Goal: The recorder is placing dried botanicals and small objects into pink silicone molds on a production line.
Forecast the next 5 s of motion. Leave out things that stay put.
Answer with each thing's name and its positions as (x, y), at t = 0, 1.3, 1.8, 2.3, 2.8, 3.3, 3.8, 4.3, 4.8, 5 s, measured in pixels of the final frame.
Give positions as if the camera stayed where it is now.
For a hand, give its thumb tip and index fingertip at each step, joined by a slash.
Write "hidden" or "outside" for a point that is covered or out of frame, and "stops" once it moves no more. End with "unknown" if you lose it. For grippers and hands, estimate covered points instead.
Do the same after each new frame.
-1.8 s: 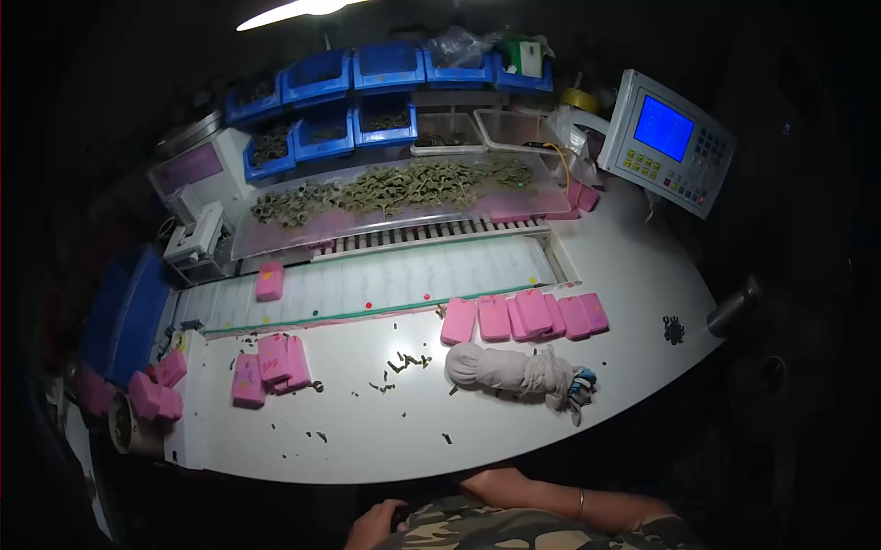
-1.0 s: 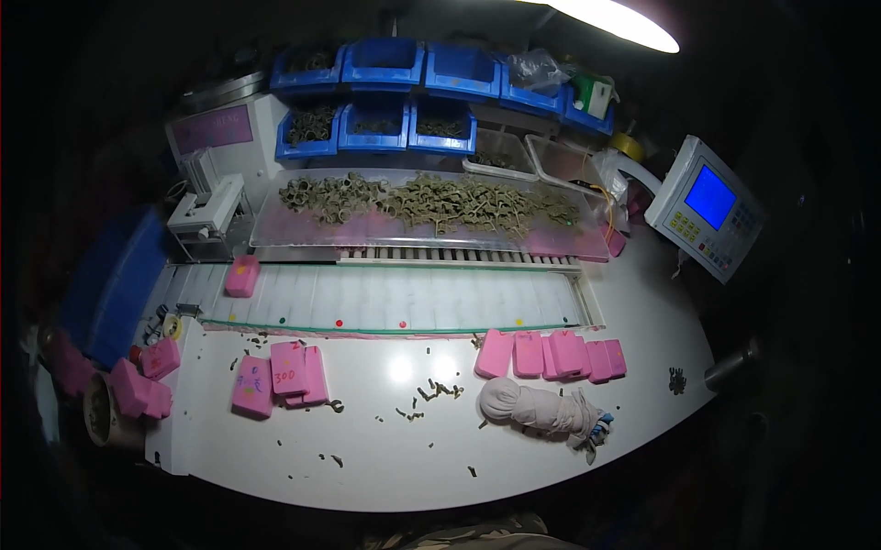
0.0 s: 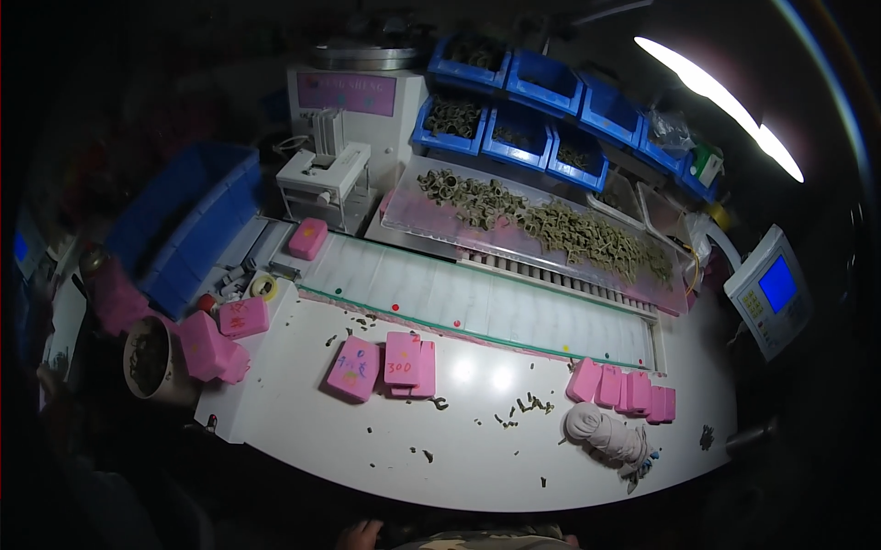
pink silicone mold marked 300: (402, 357) (402, 357) (396, 348) (480, 406) (490, 415) stops
pink silicone mold with round hole: (423, 374) (423, 374) (423, 374) (423, 374) (416, 354) (569, 446) (572, 452) (581, 473) stops
left hand: (388, 540)/(378, 523) outside (406, 362)/(379, 327) (482, 411)/(472, 371) (433, 376)/(401, 336) (554, 473)/(559, 444) (566, 483)/(562, 474) (567, 467)/(588, 464) (563, 466)/(568, 488) (566, 465)/(572, 482)
right hand: (550, 534)/(557, 517) outside/(552, 535) (575, 533)/(567, 517) (536, 494)/(530, 476) (528, 491)/(522, 475) (582, 465)/(567, 402) (594, 467)/(561, 420) (584, 474)/(546, 444) (581, 490)/(585, 427) (569, 500)/(578, 435)

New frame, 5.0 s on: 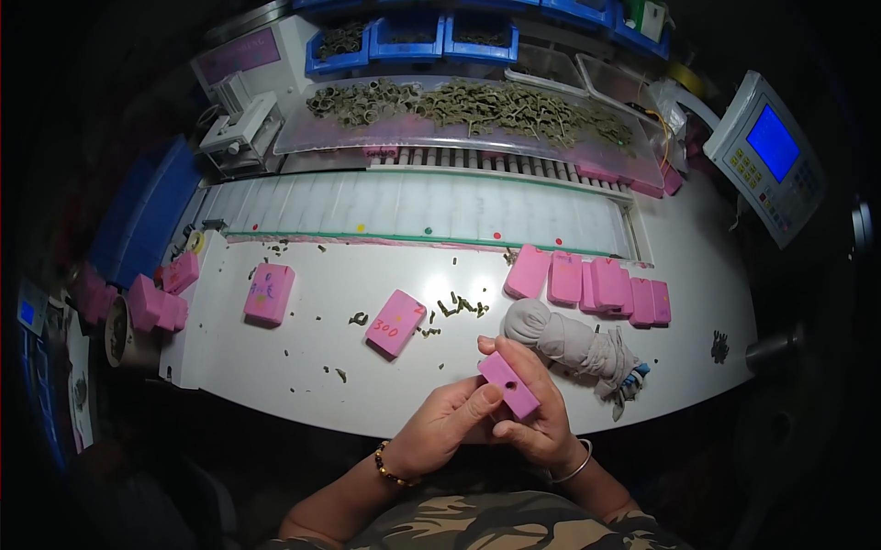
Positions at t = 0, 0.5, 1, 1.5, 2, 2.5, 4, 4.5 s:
pink silicone mold with round hole: (508, 385) (547, 353) (547, 341) (511, 384) (475, 339) (456, 372) (458, 369) (454, 350)
pink mold insert with purple disc: hidden (517, 386) (379, 317) stops
round olive wax casting: hidden (552, 353) (544, 341) (497, 330) (442, 317) (458, 332) (459, 344) (467, 346)
left hand: (488, 382)/(511, 407) (495, 400)/(513, 402) (361, 322)/(340, 339) (506, 418)/(514, 331) (451, 343)/(457, 280) (411, 297)/(478, 315) (420, 309)/(458, 304) (404, 319)/(436, 304)
right hand: (490, 433)/(499, 342) (588, 323)/(530, 310) (581, 335)/(540, 301) (485, 429)/(514, 333) (498, 390)/(545, 314) (488, 380)/(499, 347) (466, 385)/(470, 334) (454, 370)/(467, 349)

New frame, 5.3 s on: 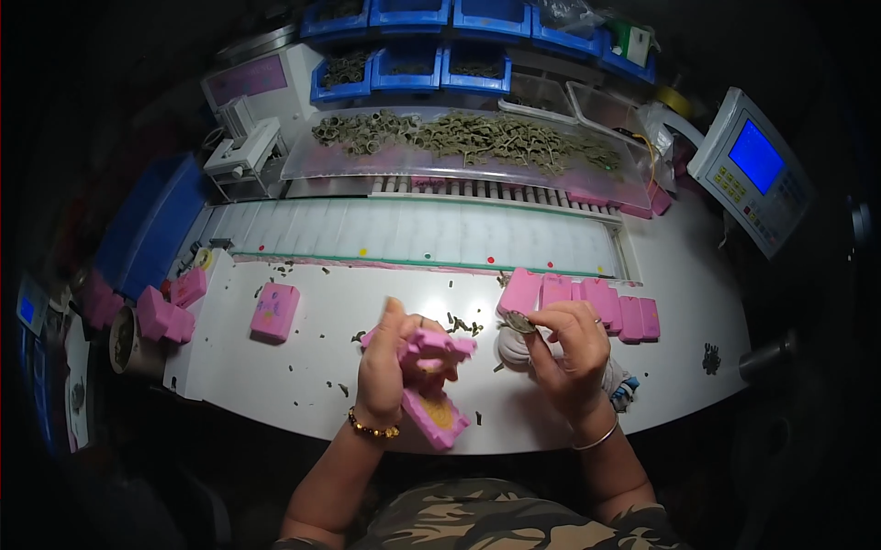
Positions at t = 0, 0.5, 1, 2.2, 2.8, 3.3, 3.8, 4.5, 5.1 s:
pink silicone mold with round hole: (435, 385) (471, 417) (497, 406) (478, 405) (342, 319) (394, 303) (467, 344) (470, 370) (416, 337)
grey cloth powder pouch: (564, 366) (564, 366) (564, 366) (564, 366) (564, 366) (564, 366) (564, 366) (551, 333) (502, 393)
round olive wax casting: (518, 322) (506, 349) (514, 347) (531, 334) hidden hidden hidden hidden hidden
left hand: (386, 299)/(443, 340) (475, 362)/(479, 372) (484, 364)/(483, 369) (490, 344)/(504, 331) (308, 263)/(333, 272) (357, 258)/(391, 255) (428, 290)/(480, 303) (433, 301)/(484, 331) (359, 338)/(436, 293)
right hand: (531, 327)/(538, 316) (533, 346)/(526, 338) (503, 361)/(497, 334) (526, 341)/(527, 327) (500, 343)/(501, 301) (457, 398)/(461, 350) (480, 388)/(458, 362) (549, 366)/(525, 335) (529, 413)/(480, 390)

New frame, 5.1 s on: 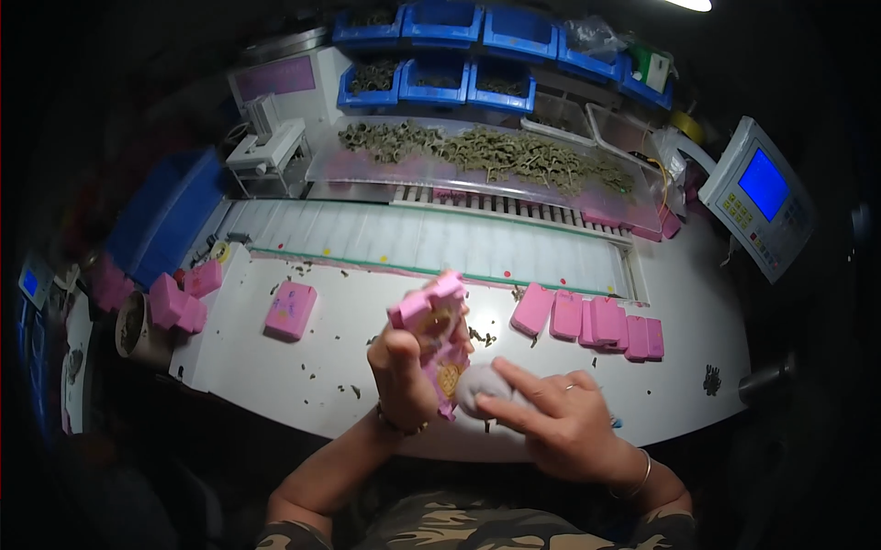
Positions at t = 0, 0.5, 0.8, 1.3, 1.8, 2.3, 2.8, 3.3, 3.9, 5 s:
pink silicone mold with round hole: (436, 344) (320, 307) (313, 335) (354, 360) (413, 335) (470, 340) (480, 362) (483, 361) (492, 369) (504, 350)
pink mold insert with purple disc: (400, 340) (400, 340) (410, 330) (496, 318) (514, 331) (498, 358) (490, 370) (486, 362) (490, 380) hidden
grey cloth powder pouch: (516, 399) (539, 369) (585, 378) stops
left hand: (384, 341)/(455, 303) (240, 272)/(313, 242) (248, 287)/(312, 268) (304, 307)/(355, 311) (394, 337)/(408, 308) (463, 376)/(448, 322) (472, 392)/(467, 341) (483, 385)/(474, 349) (479, 392)/(475, 360) (480, 378)/(486, 348)
right hand: (536, 422)/(493, 397) (537, 391)/(506, 361) (414, 373)/(400, 327) (496, 335)/(494, 325) (509, 336)/(512, 341) (511, 353)/(505, 345) (502, 365)/(496, 353) (507, 366)/(513, 325) (506, 379)/(510, 362) (520, 354)/(529, 337)

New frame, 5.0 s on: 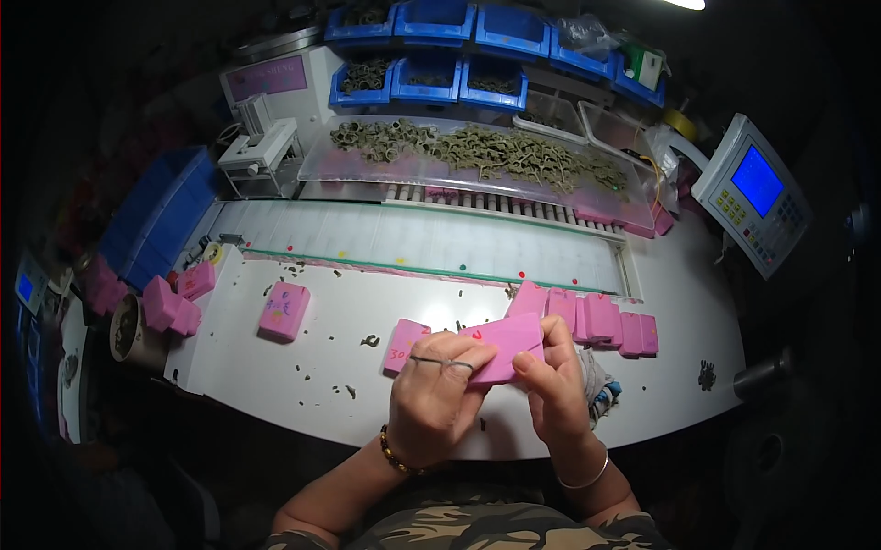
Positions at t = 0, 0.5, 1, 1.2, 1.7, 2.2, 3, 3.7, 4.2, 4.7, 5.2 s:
pink silicone mold with round hole: (501, 348) (488, 386) (501, 383) (494, 362) (481, 385) (472, 402) (481, 373) (493, 367) (502, 365) (500, 384) (367, 220)
pink mold insert with purple disc: hidden (490, 354) (498, 353) (496, 355) (489, 354) (473, 367) hidden hidden hidden hidden hidden
left hand: (477, 376)/(484, 346) (465, 357)/(475, 338) (483, 376)/(481, 339) (485, 385)/(481, 343) (479, 380)/(476, 342) (459, 356)/(467, 364) (475, 381)/(463, 350) (455, 374)/(487, 334) (433, 356)/(434, 346) (469, 424)/(484, 375) (375, 237)/(354, 221)
right hand: (517, 352)/(526, 335) (497, 359)/(497, 333) (505, 357)/(508, 339) (504, 363)/(511, 347) (510, 352)/(499, 330) (492, 362)/(482, 342) (492, 388)/(499, 359) (503, 384)/(503, 357) (517, 389)/(535, 351) (512, 393)/(509, 342) (533, 368)/(543, 337)

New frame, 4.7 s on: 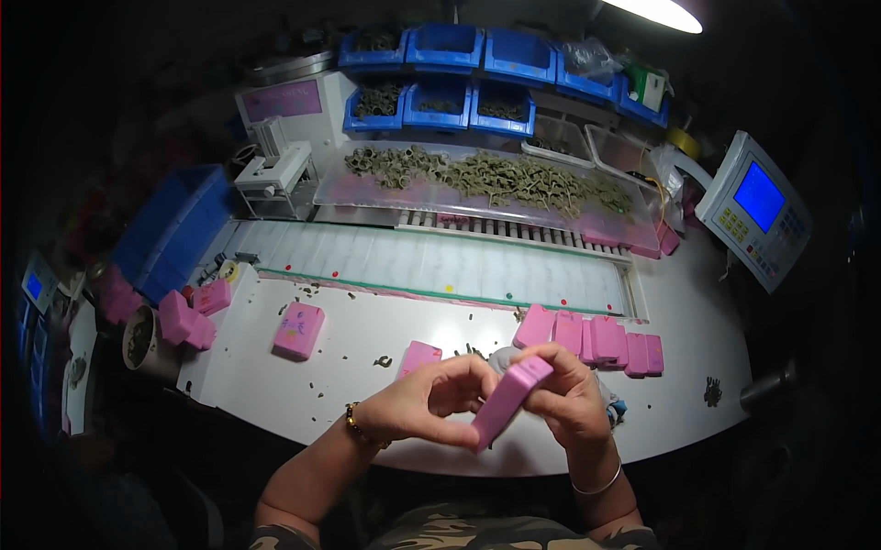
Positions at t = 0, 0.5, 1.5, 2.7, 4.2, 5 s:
pink silicone mold marked 300: (418, 362) (418, 362) (426, 356) (502, 383) (465, 446) (467, 432)
pink silicone mold with round hole: (508, 400) (383, 243) (348, 239) (348, 239) (348, 239) hidden
olive filigree wax casting: hidden hidden hidden (481, 382) (508, 383) (452, 379)
left hand: (478, 439)/(493, 393) (390, 259)/(370, 243) (423, 375)/(408, 329) (476, 385)/(476, 347) (484, 396)/(496, 396) (481, 387)/(486, 385)
right hand: (520, 410)/(518, 362) (541, 387)/(551, 357) (731, 278)/(745, 268) (501, 413)/(528, 370) (521, 420)/(514, 414) (513, 402)/(513, 386)

